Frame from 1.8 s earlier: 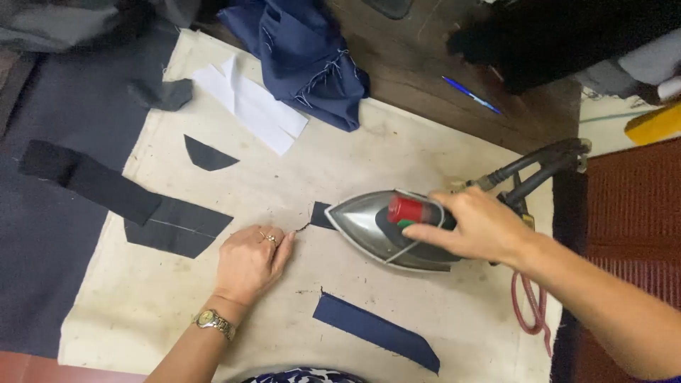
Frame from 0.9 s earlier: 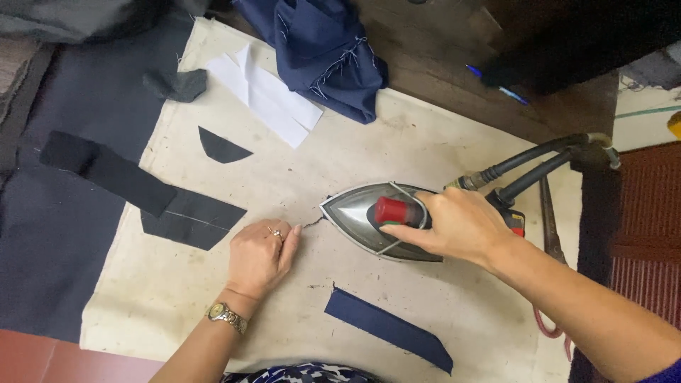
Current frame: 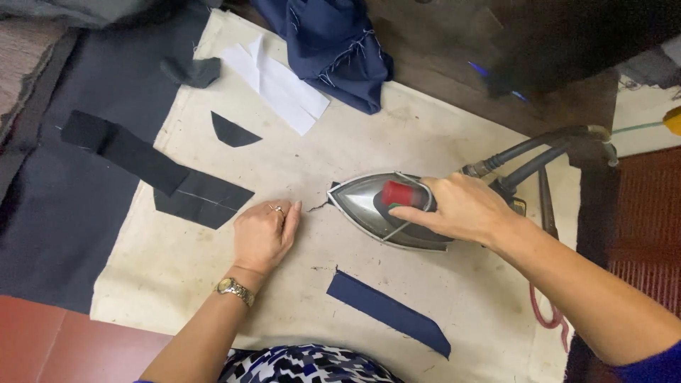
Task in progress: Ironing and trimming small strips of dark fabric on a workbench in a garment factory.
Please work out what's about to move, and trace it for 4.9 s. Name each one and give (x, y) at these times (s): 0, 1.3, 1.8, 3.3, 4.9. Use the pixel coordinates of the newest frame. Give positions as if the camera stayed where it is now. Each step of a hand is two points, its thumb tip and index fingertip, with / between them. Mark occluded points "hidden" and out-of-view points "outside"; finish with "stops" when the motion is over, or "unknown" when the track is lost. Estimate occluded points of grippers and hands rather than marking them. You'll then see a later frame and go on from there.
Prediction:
steam iron with red knob: (410, 211) (430, 217) (373, 198) (436, 213) (436, 213)
navy blue fabric strip: (390, 311) (390, 311) (390, 311) (392, 313) (356, 259)
left hand: (297, 206)/(283, 227) (277, 239)/(260, 254) (277, 237)/(259, 253) (340, 278)/(340, 272) (294, 256)/(303, 233)
right hand: (397, 210)/(437, 214) (420, 232)/(450, 216) (381, 202)/(382, 188) (419, 278)/(418, 266) (411, 280)/(414, 284)

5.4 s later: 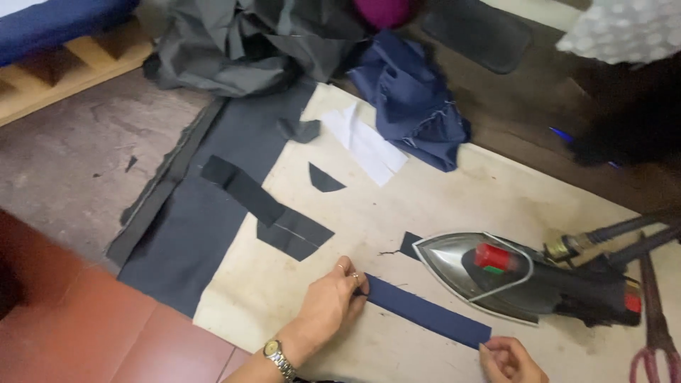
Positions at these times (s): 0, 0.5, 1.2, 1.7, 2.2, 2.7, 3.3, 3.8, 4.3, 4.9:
long black fabric strip: (243, 188) (243, 188) (243, 188) (243, 188) (246, 183) (349, 246) (352, 258) (353, 262) (329, 228) (210, 172)
black fabric strip with slanted end: (304, 226) (304, 226) (304, 226) (304, 226) (318, 222) (404, 308) (414, 312) (401, 308) (368, 335) (412, 308)
black trapezoid fabric piece: (285, 240) (285, 240) (294, 242) (312, 256) (312, 256) (312, 256) (312, 256) (312, 256) (312, 256) (342, 287)
left hand: (360, 297)/(362, 292) (324, 271)/(326, 272) (332, 275)/(330, 268) (265, 213)/(264, 208) (314, 217)/(311, 214) (413, 303)/(409, 301) (332, 222)/(326, 227) (339, 232)/(332, 229) (306, 200)/(298, 199) (337, 282)/(336, 267)
right hand: (478, 349)/(485, 354) (526, 353)/(514, 358) (632, 341)/(623, 344) unknown

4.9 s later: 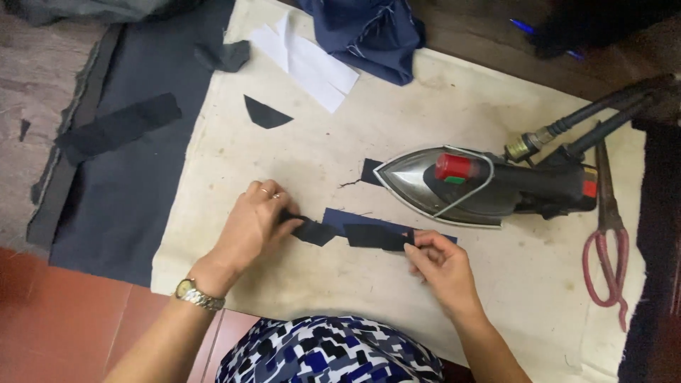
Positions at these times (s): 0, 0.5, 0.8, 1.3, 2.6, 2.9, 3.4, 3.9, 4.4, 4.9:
black fabric strip with slanted end: (378, 237) (380, 240) (390, 252) (383, 253) (364, 235) (343, 220) (296, 188) (254, 179) (255, 170) (256, 177)
black trapezoid fabric piece: (309, 230) (213, 184) stops
red-handled tailor's scissors: (609, 216) (609, 216) (609, 216) (609, 216) (611, 220) (624, 221) (607, 251) (377, 242) (361, 225) (373, 230)
left hand: (296, 226)/(292, 210) (356, 247)/(366, 214) (397, 250)/(398, 247) (372, 252)/(375, 244) (338, 239)/(335, 230) (324, 214)/(320, 202) (291, 191)/(284, 161) (250, 177)/(240, 146) (250, 173)/(239, 147) (249, 180)/(235, 157)
right hand: (406, 251)/(408, 249) (407, 260)/(409, 254) (426, 260)/(420, 251) (424, 250)/(423, 251) (601, 268)/(633, 240) (610, 254)/(652, 240) (574, 274)/(560, 264) (401, 268)/(385, 244) (372, 243)/(359, 239) (384, 250)/(370, 239)

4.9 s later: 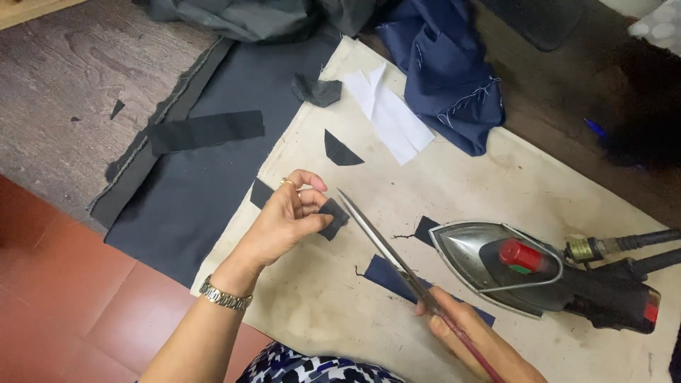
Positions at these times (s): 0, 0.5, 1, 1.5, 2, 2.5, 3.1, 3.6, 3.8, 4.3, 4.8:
black fabric strip with slanted end: (333, 218) (329, 235) (412, 282) (440, 299) (422, 300) (412, 295) (413, 289) stops
red-handled tailor's scissors: (424, 295) outside (650, 324) (661, 334) stops
left hand: (325, 218)/(319, 195) (328, 231)/(321, 215) (410, 273)/(419, 264) (436, 293)/(438, 276) (398, 280)/(400, 265) (379, 282)/(377, 268) (375, 274)/(375, 261) (376, 274)/(373, 262) (375, 273)/(371, 262) (373, 272)/(374, 268) (373, 276)/(375, 272)
right hand: (435, 320)/(416, 301) (666, 381)/outside (619, 336)/(652, 342) (508, 355)/(516, 342) (435, 326)/(433, 317) (440, 316)/(438, 308) (441, 307)/(443, 311) (443, 305)/(445, 310) (442, 305)/(445, 311) (442, 305)/(445, 311) (444, 306)/(453, 307)

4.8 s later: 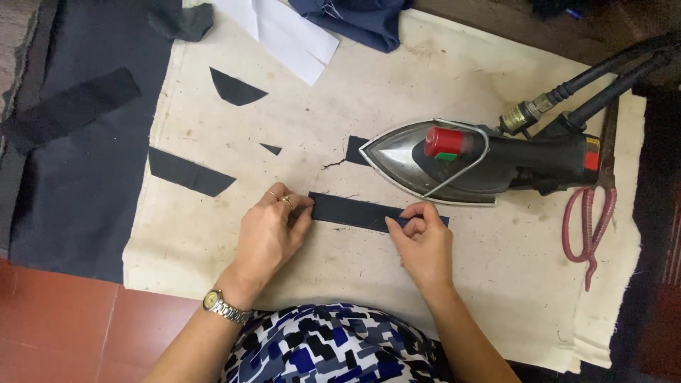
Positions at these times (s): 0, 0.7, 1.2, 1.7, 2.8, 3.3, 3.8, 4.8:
steam iron with red knob: (471, 161) (471, 161) (471, 161) (471, 161) (471, 161) (471, 161) (471, 161) (403, 150)
right hand: (389, 222)/(400, 219) (396, 223)/(396, 221) (402, 224)/(404, 220) (403, 234)/(400, 228) (396, 217)/(399, 217) (397, 220)/(398, 221) (499, 167)/(525, 150) (385, 164)/(422, 141)

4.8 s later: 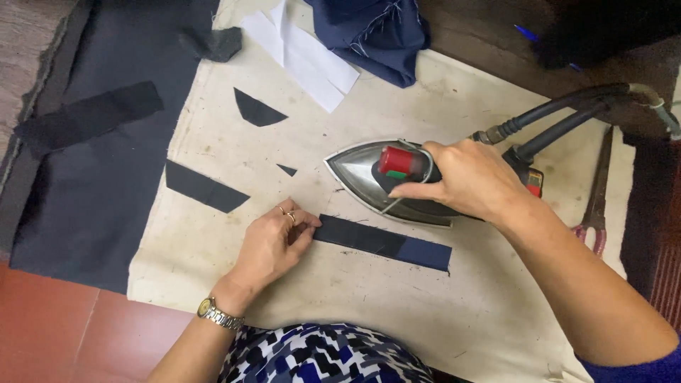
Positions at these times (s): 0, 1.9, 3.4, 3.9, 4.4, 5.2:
dark brown wooden block: hidden hidden hidden hidden (618, 262) (545, 290)
right hand: (400, 197)/(435, 177) (680, 143)/(662, 154) (606, 69)/(641, 31) (680, 97)/outside (595, 328)/(625, 333) (504, 290)/(506, 280)

